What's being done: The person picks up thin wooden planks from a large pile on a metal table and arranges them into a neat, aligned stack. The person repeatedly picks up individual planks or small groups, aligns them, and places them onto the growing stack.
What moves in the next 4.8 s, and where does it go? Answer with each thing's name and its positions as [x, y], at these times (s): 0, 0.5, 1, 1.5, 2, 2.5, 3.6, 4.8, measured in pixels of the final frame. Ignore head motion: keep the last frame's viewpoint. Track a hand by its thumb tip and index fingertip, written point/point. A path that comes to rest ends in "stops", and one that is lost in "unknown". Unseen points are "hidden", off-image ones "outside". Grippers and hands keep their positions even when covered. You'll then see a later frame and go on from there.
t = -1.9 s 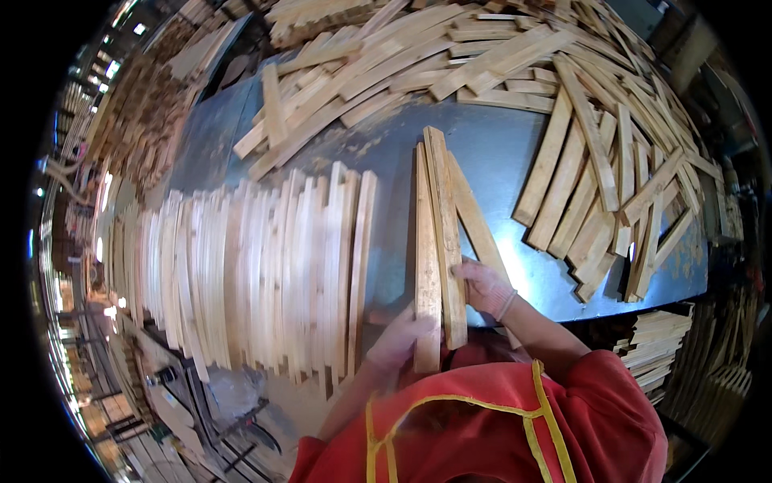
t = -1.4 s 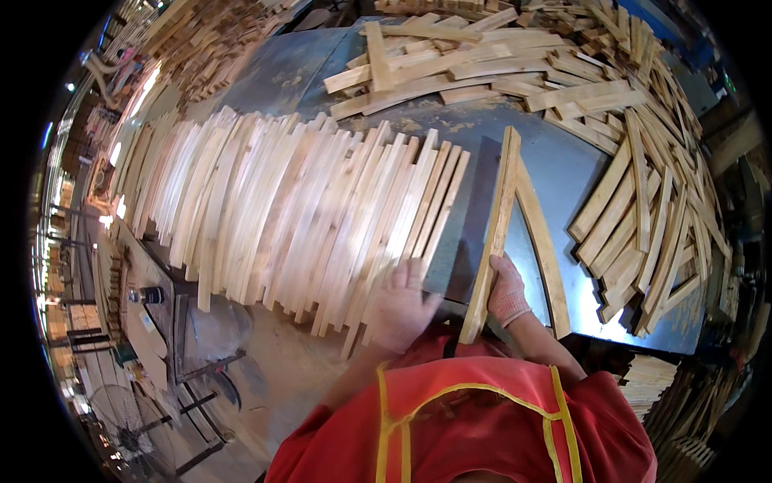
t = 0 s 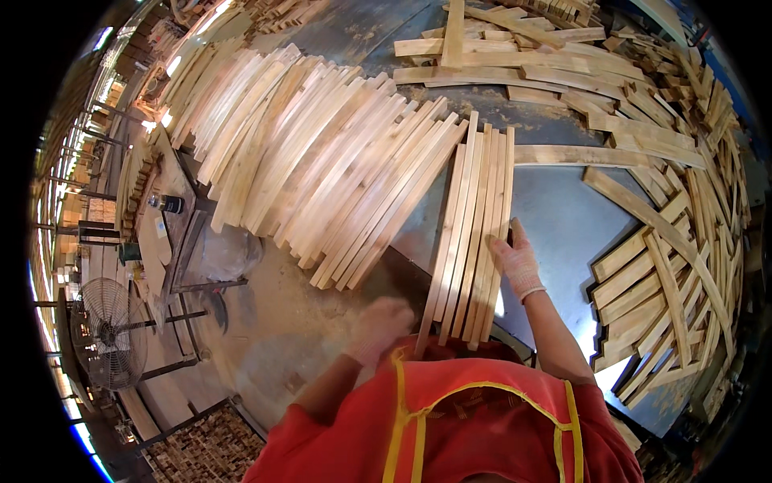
bundle of aligned planks: [473, 235] [506, 203] [423, 172] [349, 179] [374, 159] hidden hidden hidden
pair of wooden planks: hidden [592, 171] [592, 171] [592, 171] [592, 171] [611, 170] [551, 179] [399, 153]
pale wooden plank: hidden hidden hidden hidden [632, 298] [622, 292] [589, 268] [437, 196]
left hand: [408, 317]/[405, 309] [501, 216]/[463, 182] [368, 137]/[368, 101] [315, 173]/[318, 143] [442, 207]/[451, 164] [534, 212]/[535, 162] [493, 246]/[494, 214] [391, 188]/[398, 173]
right hand: [489, 236]/[508, 219] [515, 211]/[517, 194] [421, 157]/[439, 120] [358, 193]/[373, 188] [540, 214]/[559, 201] [602, 354]/[632, 344] [532, 331]/[568, 314] [411, 232]/[434, 214]

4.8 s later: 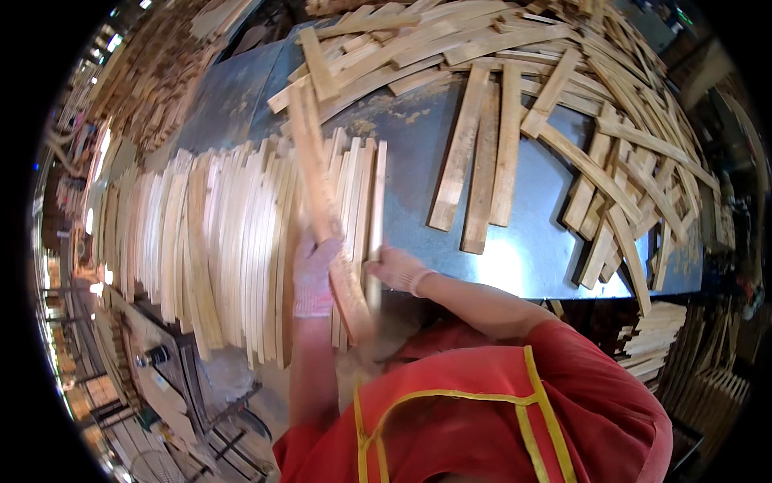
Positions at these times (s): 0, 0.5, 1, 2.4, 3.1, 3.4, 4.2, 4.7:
pair of wooden planks: [323, 211] [534, 167] [667, 344] hidden hidden hidden hidden hidden
pale wooden plank: [460, 145] [460, 145] [485, 152] [493, 234] [382, 237] hidden hidden hidden
pale wooden plank: hidden hidden hidden [626, 200] [615, 213] [531, 174] [386, 226] [383, 230]
tan wooden plank: hidden hidden hidden [592, 192] [592, 192] [592, 192] [515, 203] [538, 219]
left hand: [335, 243]/[333, 225] [437, 212]/[415, 182] [491, 207]/[458, 177] [434, 299]/[409, 264] [449, 257]/[438, 220] [544, 216]/[537, 205] [399, 259]/[377, 228] [442, 239]/[418, 209]
right hand: [374, 266]/[385, 238] [499, 253]/[495, 232] [638, 342]/[636, 349] [479, 239]/[478, 234] [614, 274]/[630, 257] [564, 256]/[577, 213] [525, 279]/[539, 245] [565, 323]/[574, 285]

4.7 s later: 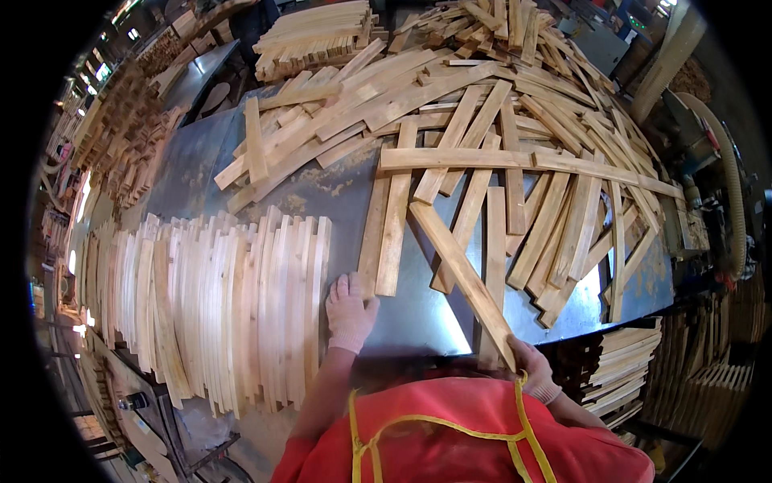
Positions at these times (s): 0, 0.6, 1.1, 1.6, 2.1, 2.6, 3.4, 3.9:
pair of tan planks: [386, 217] [368, 226] [376, 220] [347, 295] [334, 289] hidden hidden hidden
tan wooden plank: [464, 278] [468, 246] [428, 187] [396, 249] [345, 265] [343, 275] hidden hidden
knotty wooden plank: [482, 158] [482, 158] [482, 158] [482, 158] [373, 237] [413, 260] hidden hidden
tan wooden plank: hidden hidden [462, 214] [462, 214] [462, 214] [462, 214] [436, 286] [369, 296]
left hand: [374, 301]/[349, 275] [363, 278]/[345, 259] [388, 284]/[356, 256] [360, 358]/[350, 335] [362, 338]/[333, 314] [350, 332]/[321, 308] [296, 399]/[303, 395] [272, 404]/[285, 398]
right hand: [501, 375]/[509, 337] [556, 324]/[542, 289] [496, 191]/[485, 159] [399, 312]/[408, 283] [404, 237]/[393, 204] [410, 270]/[416, 260] [432, 327]/[432, 299] [387, 315]/[390, 289]

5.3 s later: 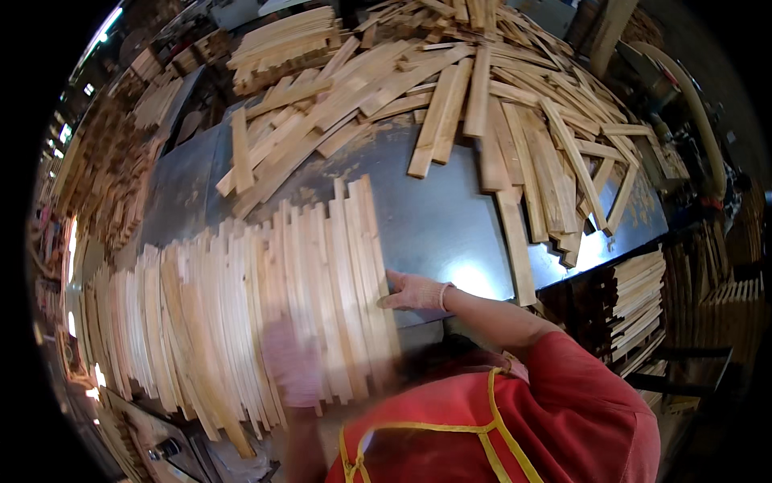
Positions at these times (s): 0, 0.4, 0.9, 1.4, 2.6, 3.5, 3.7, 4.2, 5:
pale wooden plank: [515, 242] [508, 226] [444, 246] [380, 261] hidden hidden hidden hidden hidden
tan wooden plank: hidden hidden [501, 138] [501, 138] [509, 194] hidden hidden hidden hidden
pair of pale planks: hidden [429, 116] [429, 116] [429, 116] [429, 116] [435, 106] [439, 105] [441, 204] [387, 268]
pale wooden plank: hidden [466, 90] [466, 90] [466, 90] [466, 90] [462, 94] [469, 91] [492, 174] [407, 269]
left hand: [307, 343]/[278, 324] [389, 322]/[372, 291] [390, 320]/[370, 292] [397, 319]/[375, 288] [402, 322]/[376, 298] [416, 171]/[397, 147] [434, 153]/[413, 148] [450, 268]/[446, 262] [438, 306]/[398, 291]
right hand: [382, 298]/[385, 273] [484, 187]/[497, 166] [439, 237]/[445, 219] [502, 197]/[509, 187] [529, 241]/[524, 234] [455, 112]/[459, 120] [451, 121]/[458, 126] [478, 217]/[471, 209] [421, 283]/[415, 267]

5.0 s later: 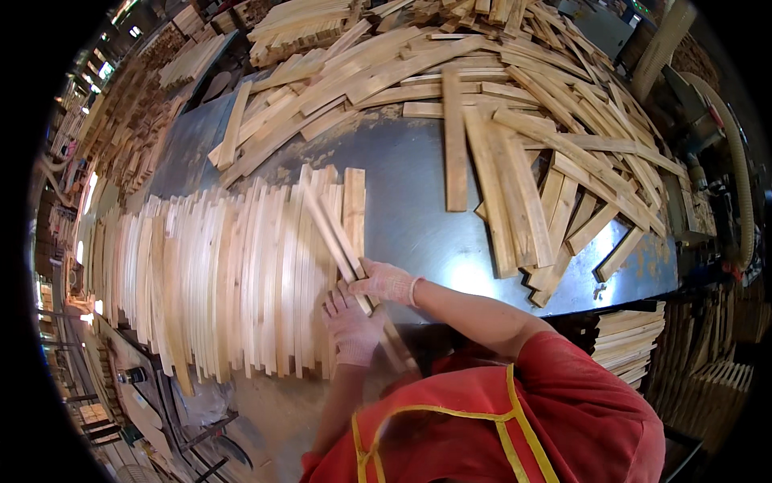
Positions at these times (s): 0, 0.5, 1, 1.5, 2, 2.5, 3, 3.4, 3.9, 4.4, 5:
pale wooden plank: [350, 266] [378, 249] [378, 248] hidden hidden hidden hidden hidden hidden hidden hidden
tan wooden plank: [353, 229] [356, 242] [354, 255] hidden hidden hidden hidden hidden hidden hidden hidden
pale wooden plank: [489, 193] [489, 193] [489, 193] [417, 268] [360, 257] hidden hidden hidden hidden hidden hidden
brownish wooden plank: [455, 139] [455, 139] [455, 139] [455, 139] [387, 148] [411, 190] [386, 245] [385, 247] [383, 241] hidden hidden
tan wooden plank: hidden hidden hidden hidden [494, 136] [494, 136] [493, 130] [433, 235] hidden hidden hidden
pale wooden plank: hidden hidden hidden hidden hidden hidden hidden [496, 217] [491, 219] [416, 228] [390, 248]
tan wooden plank: hidden hidden hidden hidden hidden hidden [486, 191] [486, 191] [486, 191] [486, 191] [487, 220]
left hand: [377, 308]/[339, 284] [387, 315]/[358, 281] [386, 332]/[362, 300] [366, 333]/[354, 305] [381, 318]/[351, 294] [370, 319]/[358, 291] [391, 319]/[367, 282] [385, 333]/[370, 300] [383, 326]/[369, 297] [415, 311]/[391, 282] [397, 314]/[385, 283]
right hand: [357, 283]/[363, 265] [414, 209]/[408, 179] [449, 204]/[450, 181] [409, 277]/[421, 244] [377, 221]/[389, 203] [404, 217]/[413, 200] [502, 190]/[522, 173] [429, 300]/[449, 266] [484, 219]/[498, 207] [424, 263]/[430, 252] [497, 242]/[485, 225]

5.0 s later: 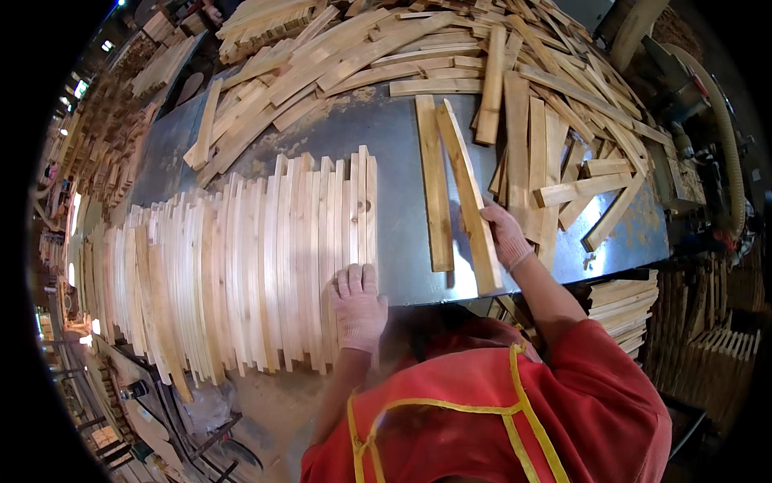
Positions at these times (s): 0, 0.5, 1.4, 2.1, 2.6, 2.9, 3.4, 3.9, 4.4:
tan wooden plank: [468, 193] [477, 114] [447, 91] stops
yellowish wooden plank: [434, 181] [434, 181] [430, 206] hidden hidden hidden hidden hidden hidden
bundle of aligned planks: hidden hidden hidden [366, 268] [400, 239] [396, 213] [429, 42] [387, 252] [386, 245]
left hand: [384, 297]/[368, 266] [426, 302]/[415, 272] [436, 275]/[433, 263] [323, 363]/[303, 363] [374, 313]/[368, 313] [384, 234]/[355, 239] [381, 150]/[297, 116] [348, 297]/[346, 285] [369, 273]/[341, 274]
right hand: [480, 216]/[467, 199] [486, 177]/[488, 166] [494, 191]/[504, 159] [402, 315]/[395, 284] [429, 218]/[435, 203] [415, 209]/[416, 198] [483, 109]/[481, 78] [441, 273]/[434, 249] [409, 264]/[423, 245]

